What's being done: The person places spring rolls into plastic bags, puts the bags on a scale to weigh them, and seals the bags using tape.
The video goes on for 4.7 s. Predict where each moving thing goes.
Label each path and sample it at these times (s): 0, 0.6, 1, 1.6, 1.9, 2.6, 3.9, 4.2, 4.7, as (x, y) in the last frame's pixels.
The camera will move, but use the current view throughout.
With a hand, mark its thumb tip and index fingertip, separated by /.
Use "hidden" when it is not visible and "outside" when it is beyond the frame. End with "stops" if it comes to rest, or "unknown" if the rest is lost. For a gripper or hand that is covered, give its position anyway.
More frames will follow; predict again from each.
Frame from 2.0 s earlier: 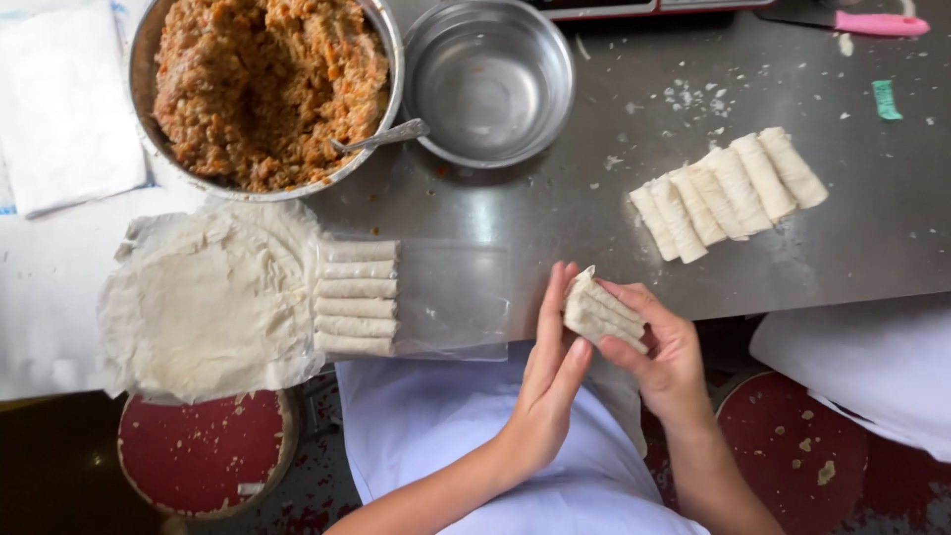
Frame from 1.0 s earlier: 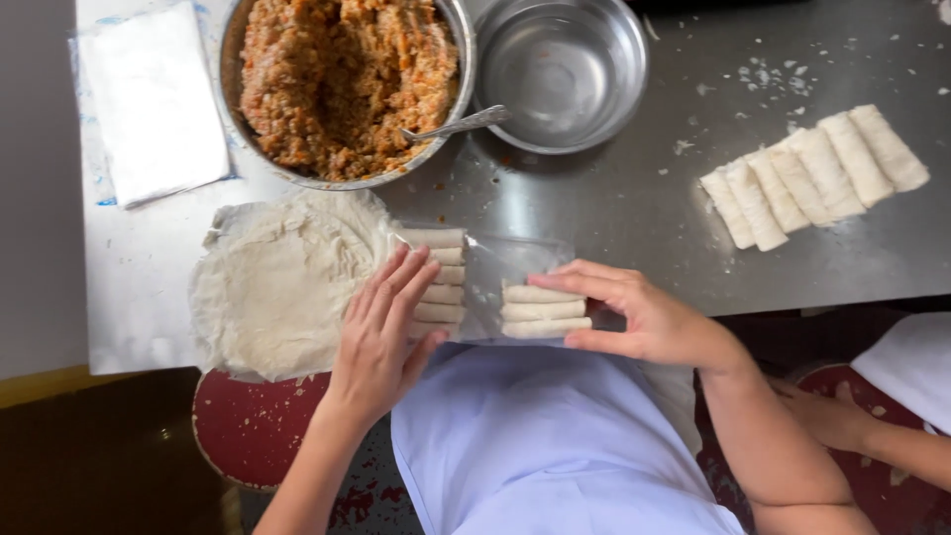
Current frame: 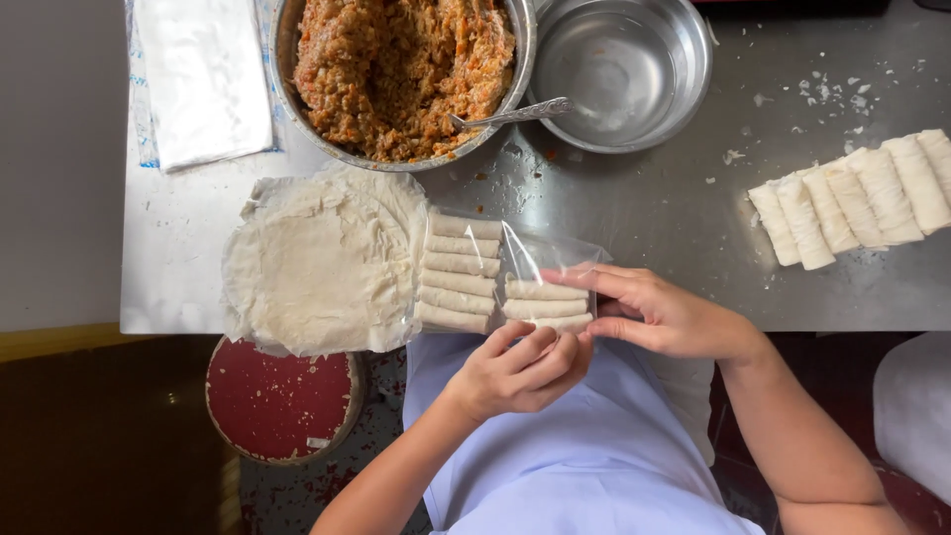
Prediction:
bunch of three spring rolls: (545, 306) (533, 308) (537, 313) (530, 313) stops
bunch of three spring rolls: hidden hidden hidden hidden hidden (906, 220) (821, 282) (747, 301) (741, 304)
left hand: (582, 341)/(580, 352) (531, 351)/(511, 278) (528, 337)/(519, 278) (569, 385)/(556, 340) (799, 360)/(816, 344) (874, 250)/(877, 212) (827, 294)/(799, 217) (743, 278)/(744, 247) (744, 281)/(739, 247)
right hand: (585, 322)/(550, 286) (555, 329)/(541, 289) (575, 306)/(553, 289) (694, 282)/(679, 275) (923, 207)/(948, 181) (920, 254)/(947, 221) (789, 316)/(821, 269) (806, 316)/(812, 275) outside

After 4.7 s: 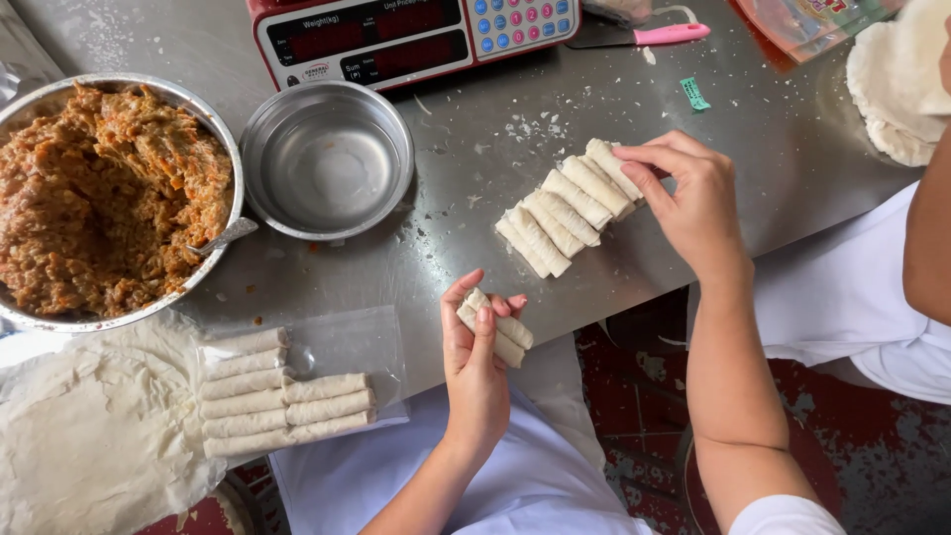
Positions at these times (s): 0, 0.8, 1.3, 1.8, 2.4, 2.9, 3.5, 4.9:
clear plastic bag of spring rolls: (302, 385) (302, 385) (302, 385) (313, 388) (317, 380) (304, 383) (290, 387) outside
bunch of three spring rolls: (495, 327) (489, 318) (475, 352) (397, 348) (369, 346) (325, 357) (288, 365) hidden
left hand: (484, 308)/(480, 278) (473, 316)/(466, 274) (415, 478)/(426, 399) (334, 334)/(347, 311) (346, 313)/(356, 322) (303, 345)/(328, 328) (204, 425)/(169, 364) unknown
right hand: (617, 169)/(613, 154) (494, 337)/(491, 288) (475, 381)/(460, 325) (405, 376)/(398, 313) (371, 369)/(377, 318) (389, 367)/(379, 314) (383, 373)/(371, 305) outside

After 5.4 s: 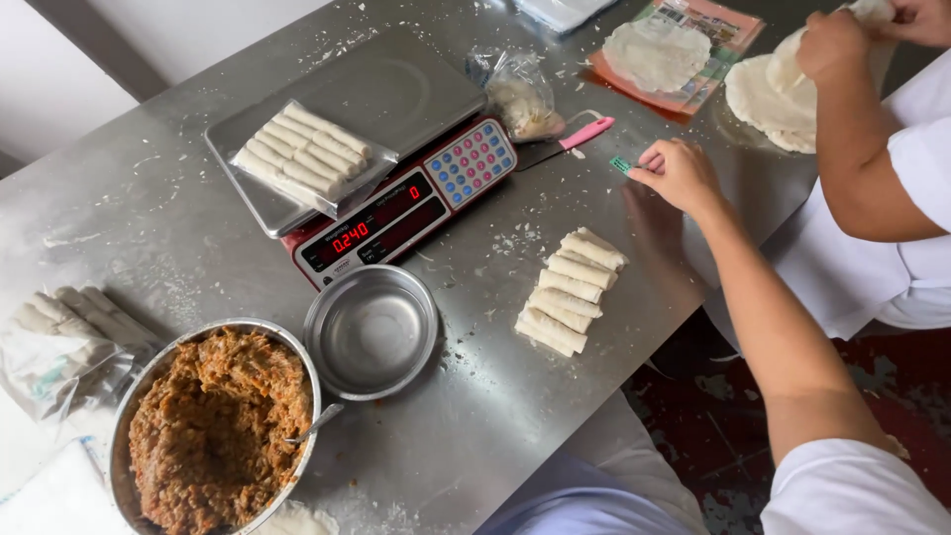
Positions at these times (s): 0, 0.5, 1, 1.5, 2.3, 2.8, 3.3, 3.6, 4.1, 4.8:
clear plastic bag of spring rolls: (309, 158) (309, 158) (309, 158) (309, 158) (309, 158) (303, 158) (333, 208) (418, 479) (464, 513) (450, 526)
small green label: (621, 165) (607, 175) (444, 401) (470, 447) (482, 392) (582, 331) (623, 320) (605, 359) (548, 371) (445, 509)
right hand: (632, 177)/(642, 166) (612, 182)/(619, 188) (473, 424)/(459, 419) (455, 448)/(440, 445) (492, 394)/(488, 394) (588, 314)/(585, 321) (625, 312)/(621, 312) (614, 341)/(601, 348) (581, 381)/(548, 365) (482, 475)/(468, 503)

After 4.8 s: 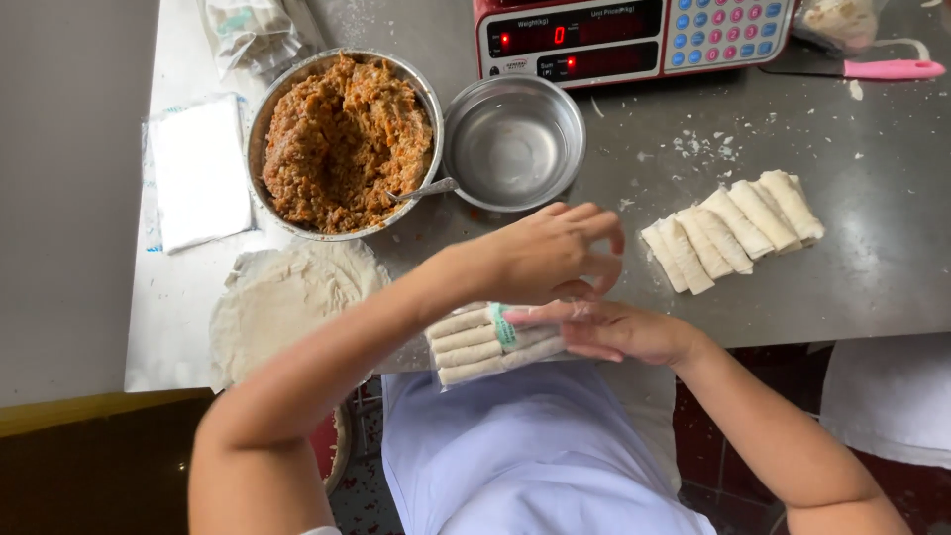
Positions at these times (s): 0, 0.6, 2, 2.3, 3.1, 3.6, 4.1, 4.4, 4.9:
clear plastic bag of spring rolls: (501, 339) (495, 317) (495, 320) (489, 323) (487, 319) (461, 356) (227, 35) (202, 6) (244, 11)
small green label: (502, 325) (556, 304) (510, 321) (510, 321) (506, 324) (476, 351) (247, 29) outside hidden
left hand: (590, 299)/(591, 288) (518, 368)/(514, 321) (471, 375)/(470, 347) (480, 363)/(491, 338) (495, 366)/(492, 329) (409, 380)/(407, 348) (307, 402)/(316, 389) unknown
right hand: (559, 318)/(523, 335) (604, 304)/(563, 288) (599, 307)/(583, 293) (543, 314)/(527, 315) (532, 344)/(506, 327) (502, 366)/(490, 355) outside outside (262, 295)/(257, 280)

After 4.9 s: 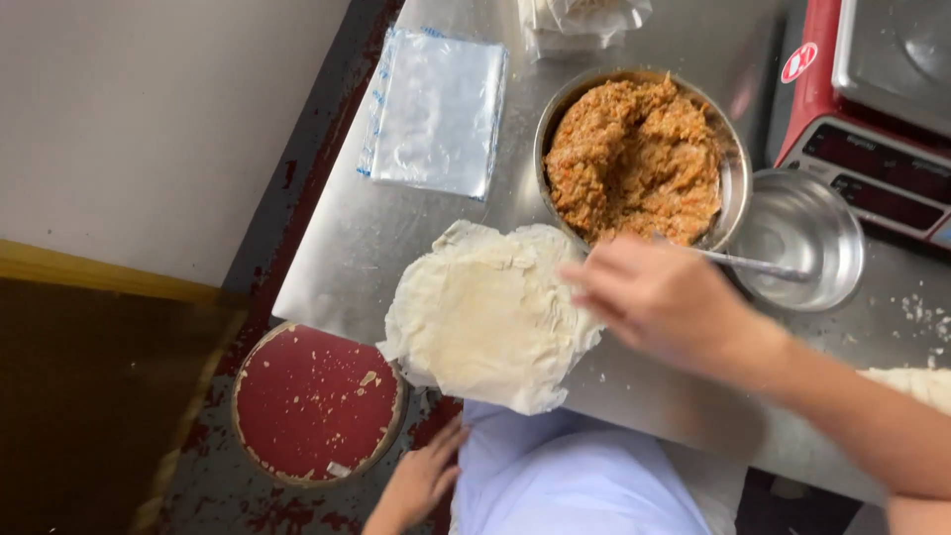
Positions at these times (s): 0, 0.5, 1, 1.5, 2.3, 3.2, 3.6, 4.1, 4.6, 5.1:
empty clear plastic bag: hidden hidden (440, 111) (411, 196) (685, 448) (711, 387) (719, 389) (740, 431) (729, 427) (731, 404)
left hand: (466, 462)/(472, 426) (438, 386)/(451, 367) (409, 148)/(406, 159) (425, 185)/(430, 180) (630, 407)/(650, 379) (780, 431)/(798, 403) (753, 425)/(832, 433) (843, 477)/(840, 477) (835, 472)/(824, 476) (825, 492)/(810, 482)
right hand: (573, 299)/(564, 278) (513, 372)/(506, 361) (663, 418)/(653, 408) (672, 417)/(666, 409) (757, 447)/(667, 376) (793, 417)/(826, 386) (832, 432)/(832, 436) (813, 441)/(804, 434) (838, 455)/(806, 452) (817, 483)/(805, 452)

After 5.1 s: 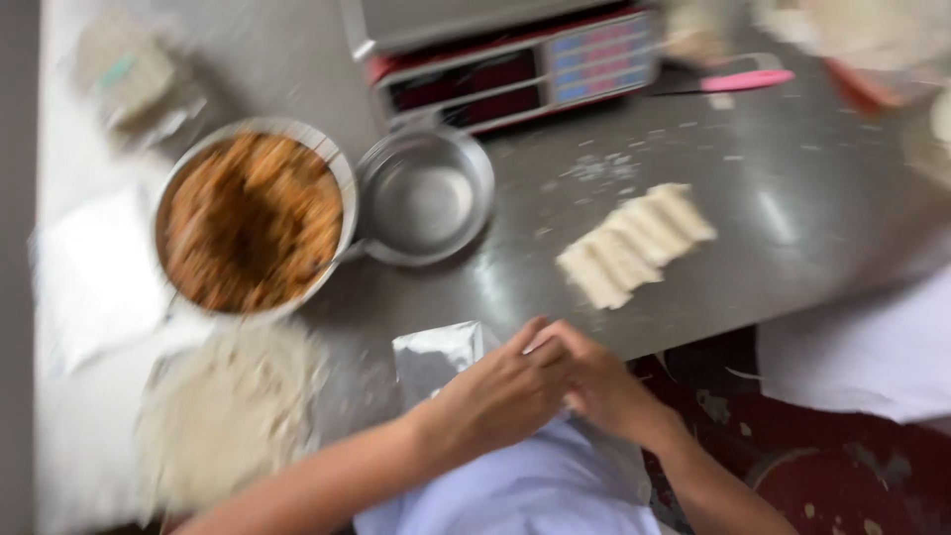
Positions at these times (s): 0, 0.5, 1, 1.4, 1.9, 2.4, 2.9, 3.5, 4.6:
empty clear plastic bag: (453, 364) (483, 341) (475, 348) (464, 345) (465, 342) (461, 342) (480, 359) (475, 355) (457, 356)
small bunch of spring rolls: hidden hidden hidden hidden hidden hidden hidden (655, 222) (610, 289)
left hand: (548, 396)/(549, 389) (546, 384)/(548, 378) (575, 410)/(554, 413) (545, 402)/(537, 401) (544, 403)/(533, 408) (543, 406)/(569, 401) (469, 397)/(458, 319) (487, 412)/(468, 322) (613, 302)/(594, 248)
right hand: (570, 381)/(543, 362) (558, 356)/(561, 356) (519, 402)/(536, 417) (515, 395)/(504, 405) (481, 418)/(470, 406) (479, 401)/(458, 359) (450, 382)/(445, 384) (656, 240)/(664, 217) (645, 284)/(629, 262)

